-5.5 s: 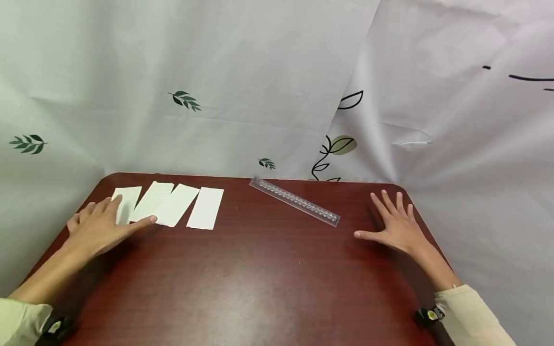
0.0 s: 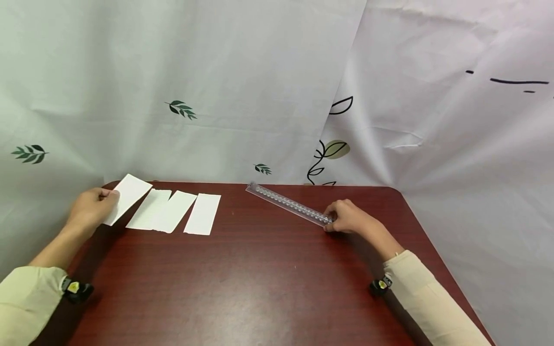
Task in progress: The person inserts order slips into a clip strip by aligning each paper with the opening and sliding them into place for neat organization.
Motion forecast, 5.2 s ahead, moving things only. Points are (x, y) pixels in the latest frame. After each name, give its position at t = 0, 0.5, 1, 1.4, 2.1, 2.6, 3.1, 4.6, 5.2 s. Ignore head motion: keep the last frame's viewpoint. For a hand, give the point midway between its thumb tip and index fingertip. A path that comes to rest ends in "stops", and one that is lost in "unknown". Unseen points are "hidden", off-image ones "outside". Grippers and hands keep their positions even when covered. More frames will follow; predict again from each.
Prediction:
white paper order slip: (126, 199) (143, 201) (158, 199) (167, 204) (181, 203) (191, 202) (201, 204) (225, 200) (231, 200)
left hand: (101, 195) (122, 195) (144, 201) (152, 204) (168, 199) (178, 197) (189, 197) (216, 194) (221, 195)

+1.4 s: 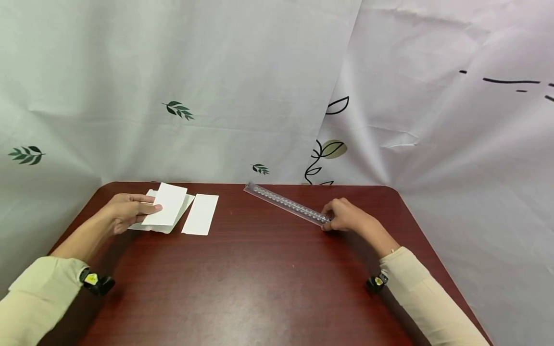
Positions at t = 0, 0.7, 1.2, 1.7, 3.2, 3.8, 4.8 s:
white paper order slip: (165, 205) (178, 204) (189, 203) (199, 204) (223, 200) (229, 200) (241, 203)
left hand: (150, 205) (166, 199) (175, 197) (187, 197) (214, 194) (219, 195) (232, 196)

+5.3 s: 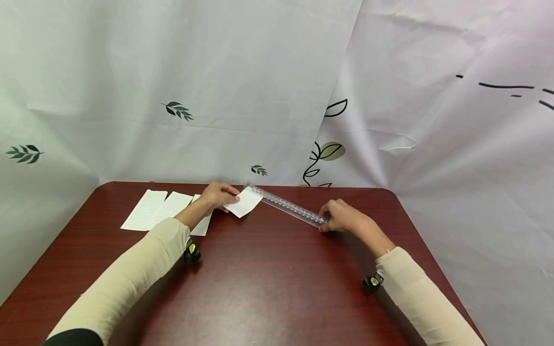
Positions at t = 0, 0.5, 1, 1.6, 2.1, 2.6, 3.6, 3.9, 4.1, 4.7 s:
white paper order slip: (244, 202) (245, 204) (246, 205) (253, 209) (256, 211) (262, 213) (272, 219) (272, 219) (276, 220) (285, 226)
left hand: (234, 198) (238, 197) (240, 195) (247, 199) (251, 201) (255, 203) (265, 208) (266, 208) (269, 210) (279, 215)

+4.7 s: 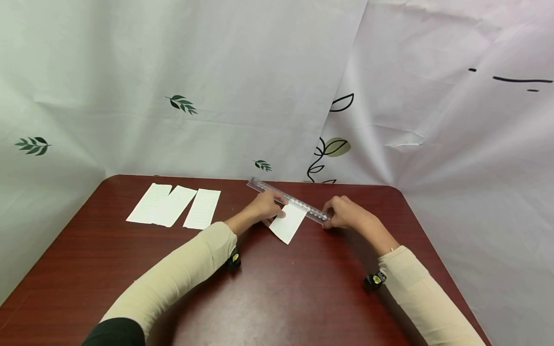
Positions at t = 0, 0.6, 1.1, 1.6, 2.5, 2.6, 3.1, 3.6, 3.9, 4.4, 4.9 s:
white paper order slip: (288, 222) (295, 226) (298, 228) (303, 231) stops
left hand: (282, 211) (288, 214) (292, 216) (297, 219) (300, 220) (300, 220) (302, 222) (302, 221) (291, 217) (272, 212) (258, 207)

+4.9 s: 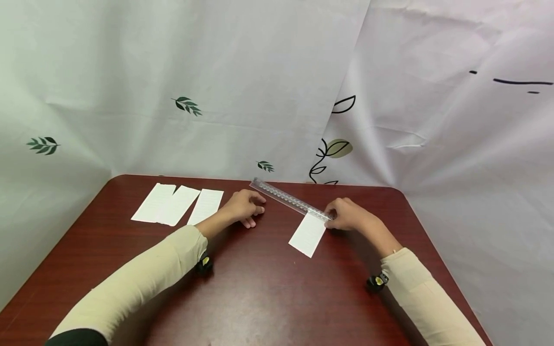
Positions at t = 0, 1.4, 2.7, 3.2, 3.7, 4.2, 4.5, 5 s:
left hand: (261, 207) (206, 205) (157, 198) (151, 197) (143, 198) (145, 198) (148, 196) (140, 194)

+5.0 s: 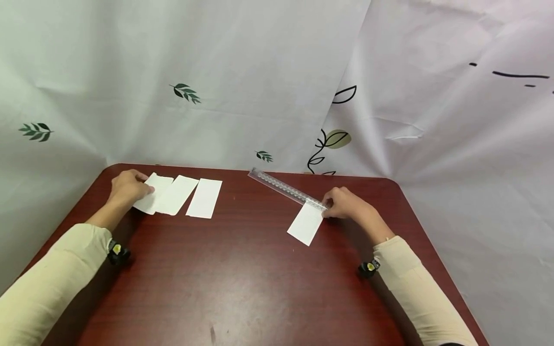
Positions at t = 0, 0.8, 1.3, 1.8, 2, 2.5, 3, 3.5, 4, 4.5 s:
white paper order slip: (153, 193) (152, 186) (151, 181) (156, 179) (161, 180) (171, 183) (184, 187) (195, 189) (207, 190) (215, 191)
left hand: (137, 185) (132, 177) (131, 171) (138, 169) (142, 170) (154, 171) (169, 176) (182, 178) (194, 179) (205, 180)

